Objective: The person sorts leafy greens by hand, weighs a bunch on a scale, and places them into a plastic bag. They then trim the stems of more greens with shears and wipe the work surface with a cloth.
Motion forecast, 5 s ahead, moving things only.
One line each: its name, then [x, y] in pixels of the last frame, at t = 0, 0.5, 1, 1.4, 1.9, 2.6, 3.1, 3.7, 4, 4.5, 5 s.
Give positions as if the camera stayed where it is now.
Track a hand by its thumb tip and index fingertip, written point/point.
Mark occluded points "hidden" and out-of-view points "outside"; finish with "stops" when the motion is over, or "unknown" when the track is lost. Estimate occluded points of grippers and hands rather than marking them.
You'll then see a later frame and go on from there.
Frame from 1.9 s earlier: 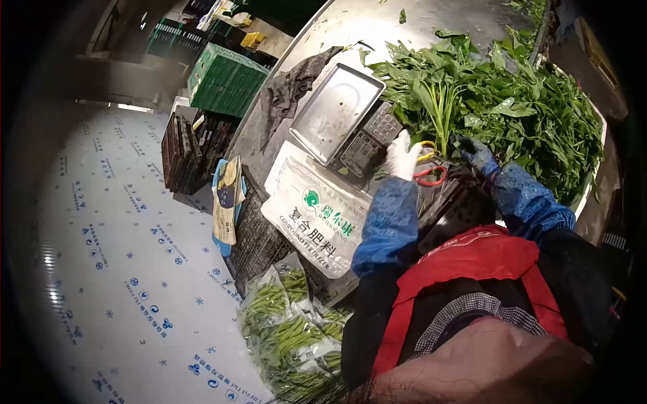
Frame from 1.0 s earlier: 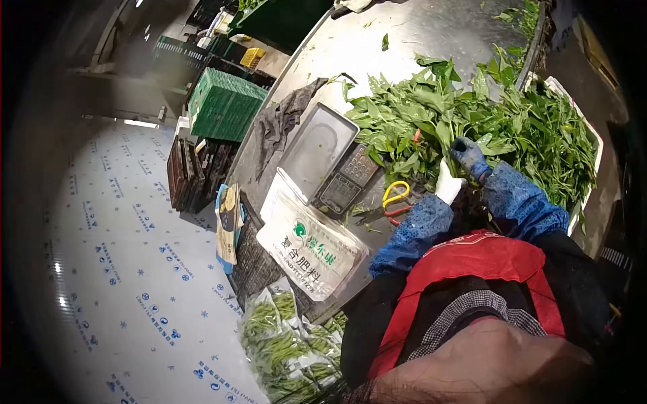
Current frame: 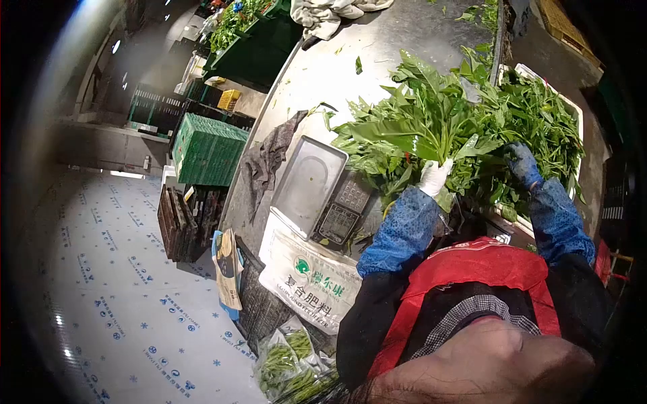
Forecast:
bunch of leafy greens: [433, 126] [384, 133] [291, 155] [312, 164] stops
bunch of leafy greens: hidden hidden hidden hidden [400, 124] [400, 122] [414, 117] [453, 90] [444, 100] [438, 95] [418, 106]
red tie strip: [407, 156] [407, 156] [407, 156] [407, 156] [407, 156] hidden hidden [469, 133] [474, 129] [482, 123] [490, 118]
left hand: [450, 161]/[449, 158] [409, 153]/[406, 148] [308, 179]/[309, 181] [315, 201]/[291, 192] [377, 172]/[370, 159] [422, 150]/[415, 134] [429, 150]/[427, 144] [448, 123]/[450, 112] [435, 102]/[445, 97] [449, 93]/[454, 91] [410, 91]/[419, 85]
right hand: [509, 158]/[508, 148] [490, 139]/[484, 126] [546, 191]/[546, 179] [474, 145]/[478, 133] [419, 147]/[420, 135] [426, 148]/[424, 133] [439, 143]/[437, 132] [497, 126]/[485, 107] [488, 146]/[474, 127] [469, 100]/[465, 97] [496, 139]/[498, 93]

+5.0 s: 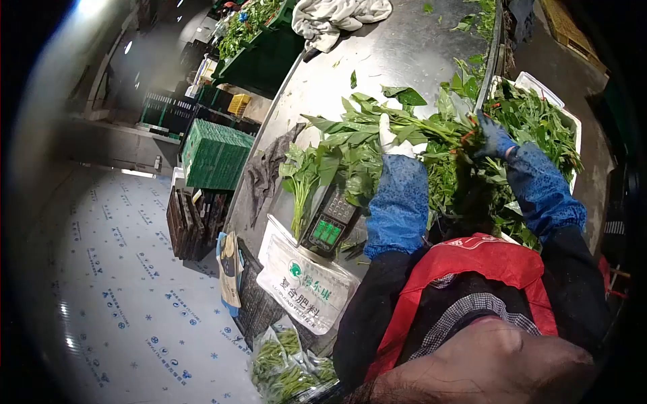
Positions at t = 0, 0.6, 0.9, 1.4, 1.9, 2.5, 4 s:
bunch of leafy greens: [394, 127] [376, 134] [392, 117] [394, 113] [447, 101] [419, 108] [367, 121]
red tie strip: [466, 137] [409, 146] [427, 156] [481, 196] stops
left hand: [383, 115]/[394, 108] [386, 124]/[382, 114] [406, 109]/[417, 106] [415, 101]/[420, 102] [429, 141]/[431, 138] [422, 117]/[422, 115] [367, 115]/[373, 113]
right hand: [475, 157]/[481, 109] [497, 160]/[495, 155] [441, 120]/[440, 107] [444, 143]/[448, 98] [457, 139]/[446, 123] [446, 152]/[441, 127] [481, 146]/[482, 136]

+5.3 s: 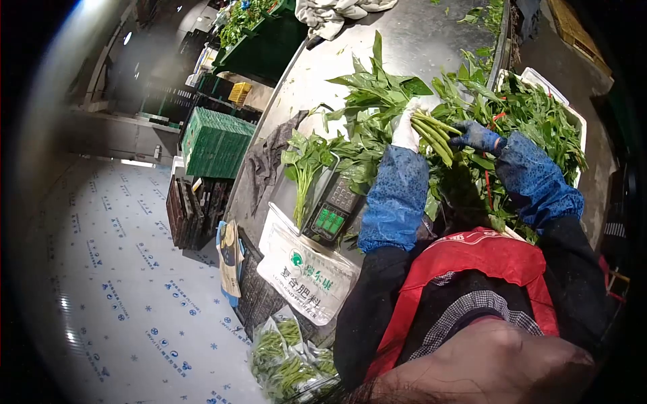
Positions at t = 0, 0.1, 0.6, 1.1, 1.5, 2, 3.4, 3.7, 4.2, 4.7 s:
bunch of leafy greens: [400, 106] [400, 106] [377, 121] [271, 139] [300, 161] [300, 174] stops
bunch of leafy greens: hidden hidden hidden hidden hidden [378, 138] [415, 113] [416, 120] [408, 117] [419, 106]
left hand: [409, 102]/[416, 103] [413, 104]/[418, 102] [389, 108]/[393, 109] [293, 152]/[289, 149] [308, 193]/[281, 174] [314, 175]/[302, 161] [392, 108]/[404, 96] [409, 103]/[430, 98] [403, 97]/[418, 94] [416, 101]/[423, 96]
right hand: [450, 143]/[446, 134] [451, 144]/[448, 138] [449, 148]/[452, 133] [490, 151]/[486, 135] [436, 174]/[432, 146] [409, 159]/[413, 136] [462, 145]/[466, 108] [466, 155]/[462, 115] [476, 151]/[465, 140] [458, 120]/[459, 97]

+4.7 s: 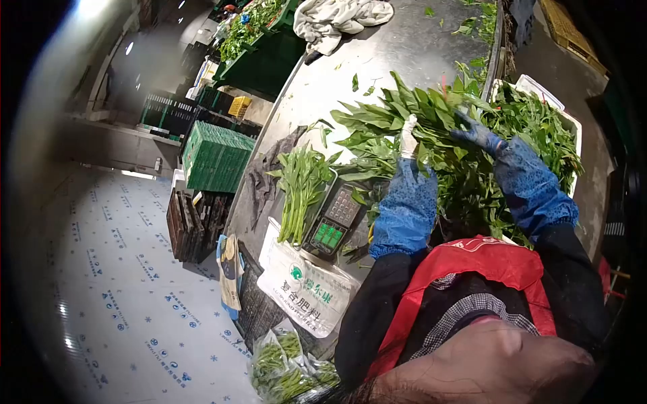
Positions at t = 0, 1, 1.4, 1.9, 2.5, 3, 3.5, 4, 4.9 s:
bunch of leafy greens: [414, 121] [382, 134] [393, 129] [407, 112] [422, 122] [418, 110] [426, 118] [411, 129] [404, 137]
left hand: [411, 117]/[419, 111] [362, 120]/[380, 109] [377, 115]/[396, 108] [428, 107]/[430, 112] [419, 130]/[424, 123] [437, 120]/[432, 115] [430, 124]/[432, 121] [413, 120]/[413, 111] [416, 139]/[415, 131]
right hand: [452, 134]/[453, 110] [489, 156]/[479, 141] [466, 150]/[455, 144] [430, 136]/[432, 111] [443, 166]/[428, 150] [439, 161]/[439, 127] [459, 151]/[448, 133] [479, 137]/[486, 105] [441, 144]/[440, 144]

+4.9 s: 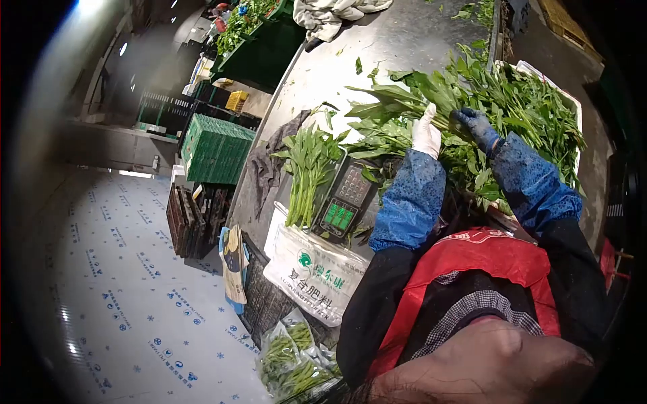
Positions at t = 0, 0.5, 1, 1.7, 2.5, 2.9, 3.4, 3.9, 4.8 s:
bunch of leafy greens: [417, 108] [396, 116] [397, 120] [304, 140] [308, 167] stops
bunch of leafy greens: hidden hidden hidden hidden [389, 127] [390, 122] [408, 99] stops
left hand: [430, 107]/[428, 101] [394, 107]/[399, 101] [388, 108]/[395, 102] [302, 130]/[308, 127] [327, 162]/[327, 157] [364, 125]/[386, 113] [406, 94]/[425, 111] [396, 91]/[407, 86] [403, 86]/[411, 87]
right hand: [454, 113]/[452, 114] [493, 121]/[497, 108] [457, 113]/[454, 113] [473, 123]/[475, 114] [406, 149]/[408, 129] [428, 145]/[420, 115] [445, 114]/[441, 96] [487, 126]/[489, 106] [469, 144]/[474, 94]

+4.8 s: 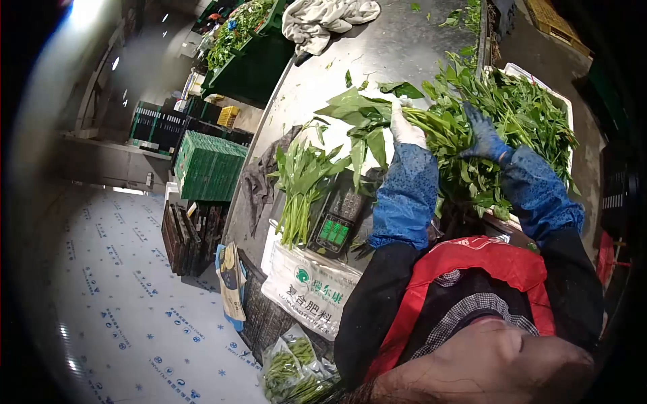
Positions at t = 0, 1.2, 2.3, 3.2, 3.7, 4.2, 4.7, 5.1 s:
shears with red and yellow handles: [387, 232] [387, 232] [387, 232] [387, 232] [387, 233] [353, 283] [368, 262] [387, 238]
dark wiping cloth: hidden hidden hidden [379, 185] [398, 177] [343, 231] [386, 193] [459, 104]
bunch of leafy greens: [399, 116] [392, 115] [347, 140] [303, 189] stops
left hand: [394, 100]/[402, 101] [398, 120]/[401, 114] [337, 151]/[337, 146] [306, 211]/[295, 205] [387, 241]/[386, 249] [349, 290]/[353, 294] [362, 269]/[367, 274] [384, 248]/[390, 251]
right hand: [462, 154]/[465, 104] [478, 138]/[476, 127] [411, 175]/[408, 173] [388, 203]/[379, 176] [399, 156]/[394, 147] [349, 234]/[336, 225] [396, 207]/[386, 198] [474, 115]/[472, 103]

